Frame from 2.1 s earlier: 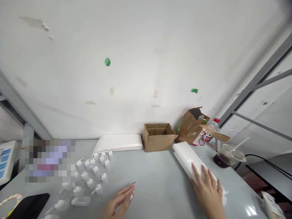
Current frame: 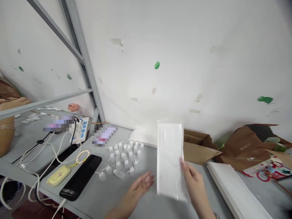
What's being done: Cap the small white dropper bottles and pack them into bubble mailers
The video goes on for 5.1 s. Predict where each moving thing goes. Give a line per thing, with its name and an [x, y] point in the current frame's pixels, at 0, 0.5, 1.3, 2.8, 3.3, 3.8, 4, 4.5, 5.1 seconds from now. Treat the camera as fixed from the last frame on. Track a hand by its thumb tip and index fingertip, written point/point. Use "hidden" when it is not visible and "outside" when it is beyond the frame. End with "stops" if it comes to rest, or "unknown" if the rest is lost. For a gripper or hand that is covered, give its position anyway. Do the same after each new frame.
white bubble mailer: [171, 160] [164, 197] [160, 187] [158, 184] [159, 186] [161, 189] [162, 191] [158, 187] [159, 188]
small white dropper bottle: hidden hidden [161, 145] [160, 154] hidden hidden hidden hidden hidden
small white dropper bottle: [139, 154] [139, 154] [139, 154] [139, 154] [143, 157] [154, 155] [154, 156] [168, 152] [170, 163]
left hand: [148, 178]/[153, 173] [167, 180]/[167, 179] [163, 173]/[162, 172] [158, 162]/[158, 172] unknown
right hand: [178, 162]/[176, 173] [160, 151]/[157, 146] [167, 141]/[165, 141] [159, 154]/[159, 156] [143, 145]/[141, 149] [158, 147]/[158, 148] [155, 155]/[154, 151] [171, 154]/[170, 154] [169, 160]/[170, 160]

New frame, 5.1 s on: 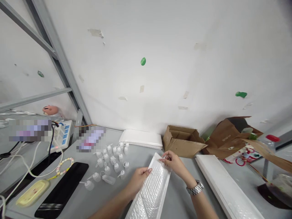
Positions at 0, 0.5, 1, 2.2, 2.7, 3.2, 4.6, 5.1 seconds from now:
white bubble mailer: [151, 189] [147, 187] [149, 190] [149, 188] [148, 186] [150, 194] [154, 196] [150, 193]
small white dropper bottle: [126, 167] [126, 167] [126, 167] [156, 155] hidden hidden hidden hidden
left hand: [154, 168]/[155, 176] [150, 165]/[154, 170] [149, 160]/[152, 165] [151, 166]/[155, 171] [149, 164]/[153, 167] [158, 177]/[157, 179] [159, 179]/[160, 176] [158, 173]/[158, 170]
right hand: [160, 158]/[161, 158] [155, 157]/[159, 166] [132, 161]/[132, 157] [156, 152]/[158, 155] [160, 157]/[160, 156] [164, 165]/[160, 167] [164, 173]/[158, 168] [159, 167]/[153, 165]

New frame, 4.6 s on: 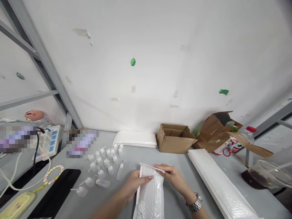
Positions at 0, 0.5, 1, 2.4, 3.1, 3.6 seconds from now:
white bubble mailer: [150, 195] [145, 192] [150, 194] [218, 176] [203, 162] [203, 162]
left hand: [153, 176]/[154, 174] [152, 171]/[152, 169] [151, 169]/[148, 178] [148, 168]/[151, 166] [151, 171]/[152, 170] [150, 171]/[152, 172]
right hand: [158, 171]/[153, 167] [153, 165]/[147, 164] [158, 174]/[155, 175] [248, 206]/[238, 200] [234, 199]/[221, 175] [140, 143]/[140, 136]

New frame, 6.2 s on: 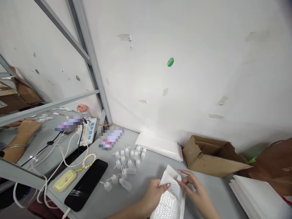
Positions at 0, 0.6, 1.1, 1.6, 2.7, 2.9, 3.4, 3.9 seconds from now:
white bubble mailer: [169, 196] [168, 197] [168, 198] [168, 201] [168, 206] stops
small white dropper bottle: [138, 163] [138, 163] [137, 165] [187, 167] hidden hidden hidden hidden
small white dropper bottle: [143, 156] [143, 156] [143, 156] [143, 156] [143, 156] [143, 155] [178, 164] hidden
right hand: [180, 180]/[178, 172] [156, 164]/[154, 160] [136, 161]/[135, 163] [192, 166]/[188, 166] [143, 152]/[144, 150] [143, 151]/[142, 154] [188, 162]/[186, 164] [175, 174]/[175, 179]

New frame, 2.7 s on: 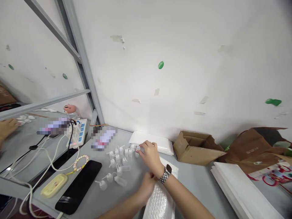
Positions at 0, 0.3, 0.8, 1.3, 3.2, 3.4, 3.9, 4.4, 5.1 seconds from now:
white bubble mailer: [161, 194] [161, 196] [164, 195] [164, 196] hidden [277, 205] [283, 211] [277, 210] [277, 213]
small white dropper bottle: [137, 153] [137, 152] [170, 157] hidden hidden hidden hidden hidden hidden
right hand: [137, 149]/[139, 147] [137, 148]/[136, 151] [177, 153]/[176, 156] [167, 166]/[167, 170] unknown

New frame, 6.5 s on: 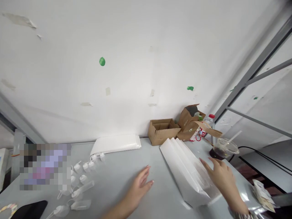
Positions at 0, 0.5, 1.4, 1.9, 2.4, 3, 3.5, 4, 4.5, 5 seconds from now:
white bubble mailer: [194, 163] [195, 166] [202, 161] [199, 160] [200, 161] [200, 161] [196, 164] [203, 165] [203, 163] [193, 164]
stack of white bubble mailers: [187, 173] [185, 173] [193, 168] [191, 167] [193, 167] [193, 168] [197, 171] [194, 171] [194, 170] [185, 167]
left hand: [153, 181]/[151, 167] [189, 193]/[166, 156] [204, 186]/[179, 153] [197, 183]/[173, 152] [198, 184]/[174, 152] [203, 187]/[183, 156] [215, 179]/[192, 154] [188, 161]/[175, 152] [188, 165]/[175, 153] [149, 198]/[149, 186]
right hand: [200, 159]/[206, 159] [190, 155]/[191, 162] [194, 154]/[197, 148] [191, 154]/[192, 149] [193, 151]/[193, 147] [194, 153]/[194, 152] [199, 164]/[193, 165] [205, 158]/[200, 163] [201, 156]/[198, 158] [141, 162]/[137, 158]

